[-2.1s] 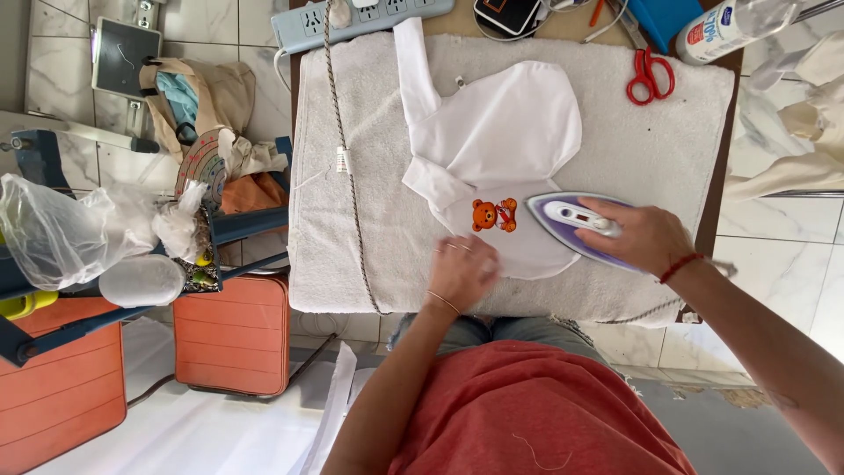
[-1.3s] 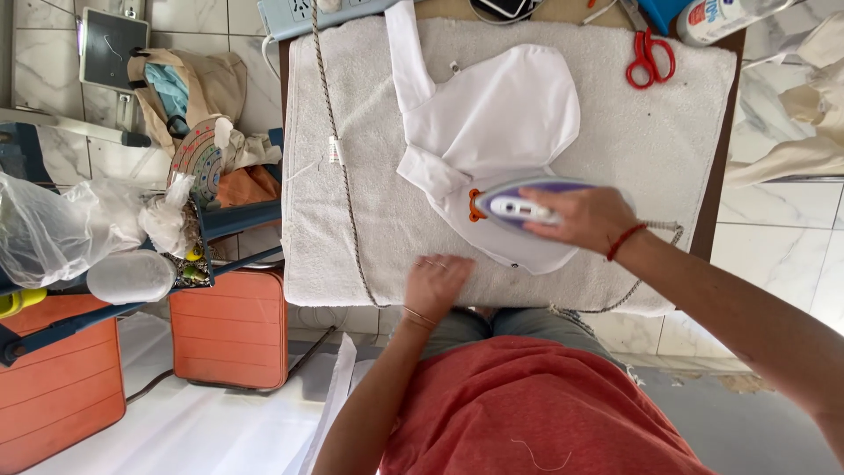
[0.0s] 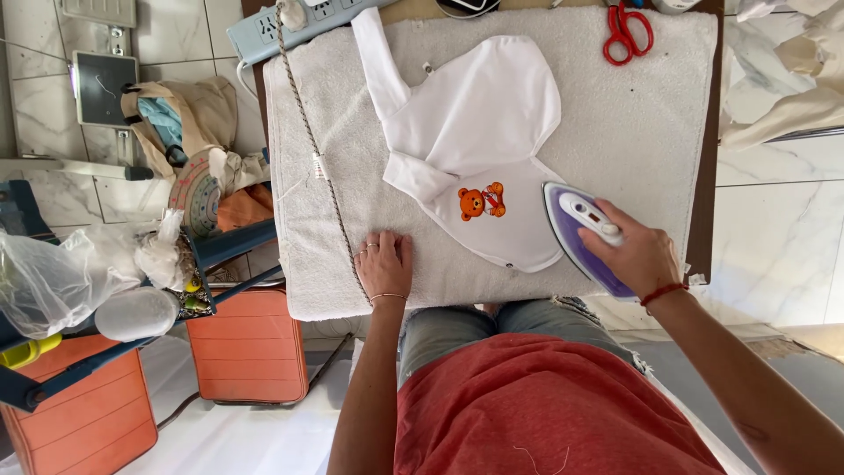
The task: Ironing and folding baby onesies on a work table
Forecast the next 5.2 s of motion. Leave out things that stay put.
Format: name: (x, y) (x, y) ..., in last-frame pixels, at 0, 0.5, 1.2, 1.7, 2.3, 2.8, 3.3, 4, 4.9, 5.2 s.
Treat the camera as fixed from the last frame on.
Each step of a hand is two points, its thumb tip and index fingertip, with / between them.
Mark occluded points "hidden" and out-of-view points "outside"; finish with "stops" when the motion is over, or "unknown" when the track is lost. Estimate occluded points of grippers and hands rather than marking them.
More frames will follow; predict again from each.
purple and white iron: (589, 237) (595, 236) (559, 221) (547, 205) (473, 208) (536, 243) (610, 235) (638, 188) (654, 182) (662, 195)
left hand: (407, 239)/(395, 247) (408, 238)/(395, 248) (410, 239)/(396, 247) (433, 208)/(401, 193) (418, 186)/(407, 186) (419, 187)/(405, 191) (419, 188)/(406, 197) (549, 272)/(539, 248) (523, 250)/(536, 232) (467, 222)/(452, 219)
right hand: (580, 234)/(595, 201) (577, 229)/(594, 199) (544, 216)/(557, 185) (539, 210)/(539, 177) (456, 222)/(451, 190) (528, 275)/(511, 240) (604, 246)/(605, 210) (629, 177)/(648, 147) (607, 187)/(630, 134) (544, 252)/(538, 238)

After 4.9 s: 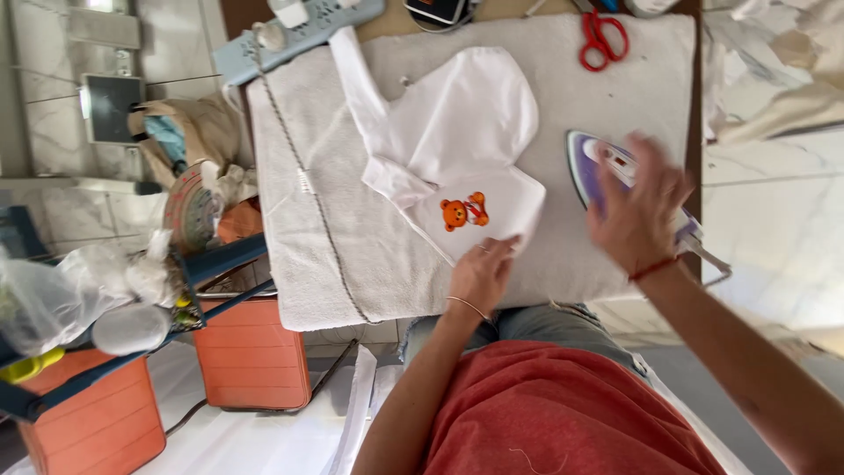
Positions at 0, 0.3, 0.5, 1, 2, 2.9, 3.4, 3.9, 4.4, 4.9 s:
purple and white iron: (622, 187) (631, 199) (631, 199) (631, 199) (608, 187) (461, 209) (466, 194) (495, 197) (633, 161) (629, 161)
white onesie with teddy bear print: (455, 156) (457, 166) (455, 163) (451, 204) (405, 251) (398, 262) (396, 260) (400, 266) (400, 296) (476, 335)
left hand: (505, 256)/(516, 238) (446, 230)/(433, 228) (410, 201)/(386, 194) (449, 245)/(428, 224) (515, 262)/(530, 230) (413, 190)/(402, 190) (413, 191)/(401, 191) (413, 189)/(401, 194) (450, 247)/(447, 243) (393, 341)/(379, 333)
right hand: (584, 191)/(600, 139) (527, 257)/(519, 244) (505, 266)/(495, 236) (456, 246)/(475, 224) (596, 179)/(619, 151) (434, 208)/(453, 172) (431, 197)/(450, 160) (461, 195)/(479, 158) (557, 215)/(553, 138) (591, 364)/(595, 361)

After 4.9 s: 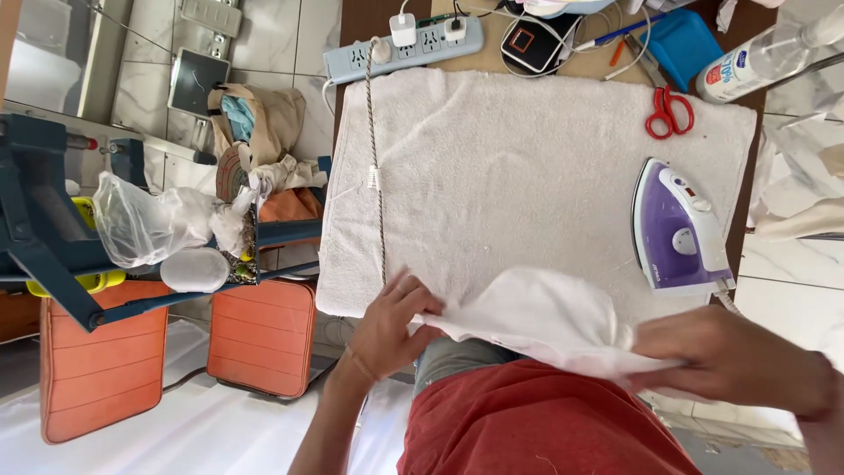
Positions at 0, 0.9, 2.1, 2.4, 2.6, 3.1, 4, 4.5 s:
white onesie with teddy bear print: (541, 323) (512, 237) stops
left hand: (447, 324)/(436, 314) (449, 224)/(447, 221) (437, 226)/(445, 224) (461, 223)/(455, 220) (464, 223)/(455, 218) (461, 231)/(458, 219) (423, 203)/(421, 190) (407, 204)/(391, 198)
right hand: (632, 379)/(634, 380) (490, 246)/(483, 228) (481, 255)/(488, 249) (469, 242)/(477, 242) (465, 225)/(471, 225) (464, 220)/(467, 216) stops

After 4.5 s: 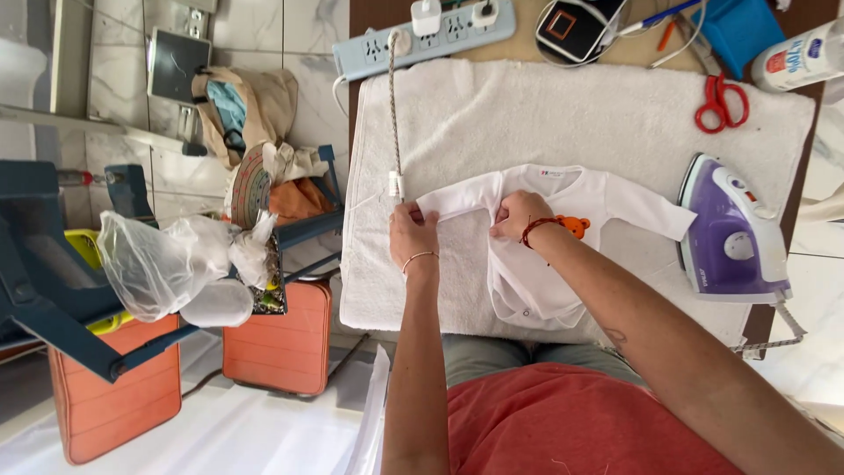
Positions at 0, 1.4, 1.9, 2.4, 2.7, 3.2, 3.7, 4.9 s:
purple and white iron: (732, 231) (732, 231) (726, 237) (444, 189) (433, 188) (431, 192) (420, 182) (449, 192)
white onesie with teddy bear print: (545, 241) (534, 246) (542, 249) (523, 255) stops
left hand: (436, 217)/(418, 212) (455, 206)/(458, 180) (452, 215)/(412, 180) (410, 246)/(372, 227) (391, 245)/(360, 229) (387, 242)/(358, 224) (393, 242)/(363, 224) (395, 245)/(364, 227)
right hand: (494, 235)/(499, 229) (479, 209)/(478, 167) (716, 237)/(766, 209) (417, 205)/(407, 178) (411, 199)/(398, 171) (409, 201)/(398, 172) (404, 193)/(394, 162) (447, 214)/(431, 186)

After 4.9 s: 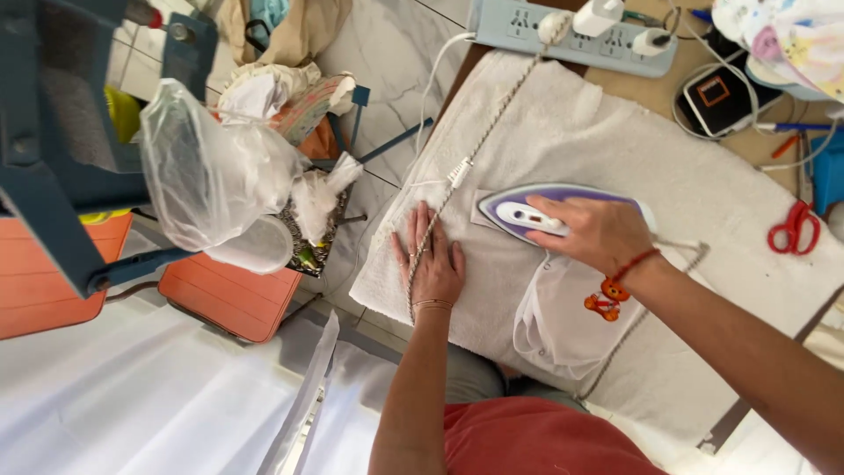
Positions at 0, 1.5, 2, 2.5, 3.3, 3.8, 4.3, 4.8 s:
purple and white iron: (557, 218) (725, 386) stops
white onesie with teddy bear print: (576, 297) (586, 294) (708, 296) (614, 295) (620, 275) (599, 265) (607, 270) (613, 276)
left hand: (456, 243)/(434, 211) (511, 215)/(496, 205) (540, 253)/(549, 259) (517, 336)/(526, 350) (568, 343)/(592, 313) (579, 332)/(570, 305) (577, 333)/(587, 310) (530, 336)/(523, 293)
right hand: (538, 237)/(533, 201) (730, 313)/(752, 295) outside (720, 401)/(707, 393) (629, 404)/(615, 391) (616, 365)/(645, 349) (618, 364)/(620, 355) (615, 372)/(628, 340)

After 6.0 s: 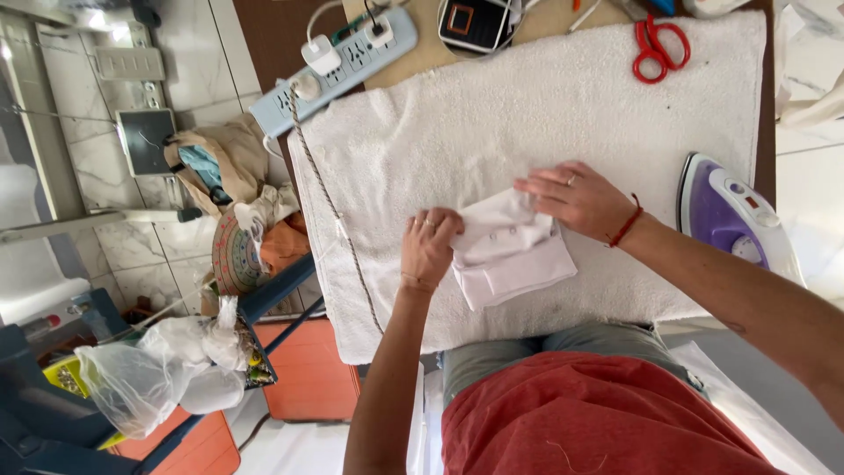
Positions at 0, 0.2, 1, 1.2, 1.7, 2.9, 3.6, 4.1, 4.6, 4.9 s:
white onesie with teddy bear print: (509, 248) (510, 248) (506, 249) (500, 245) (495, 225) (497, 230) (713, 66) outside outside outside
left hand: (448, 223)/(457, 232) (448, 244)/(449, 218) (454, 260)/(481, 243) (460, 287)/(492, 277) (446, 233)/(443, 245) (464, 241)/(430, 228) (437, 185)/(431, 175) (434, 165)/(435, 162) outside outside
right hand: (537, 207)/(538, 204) (548, 209)/(545, 205) (552, 225)/(517, 219) (562, 270)/(532, 269) (539, 204)/(539, 205) (525, 220)/(546, 175) (768, 99)/(775, 51) outside (581, 201)/(590, 173) (693, 218)/(711, 183)

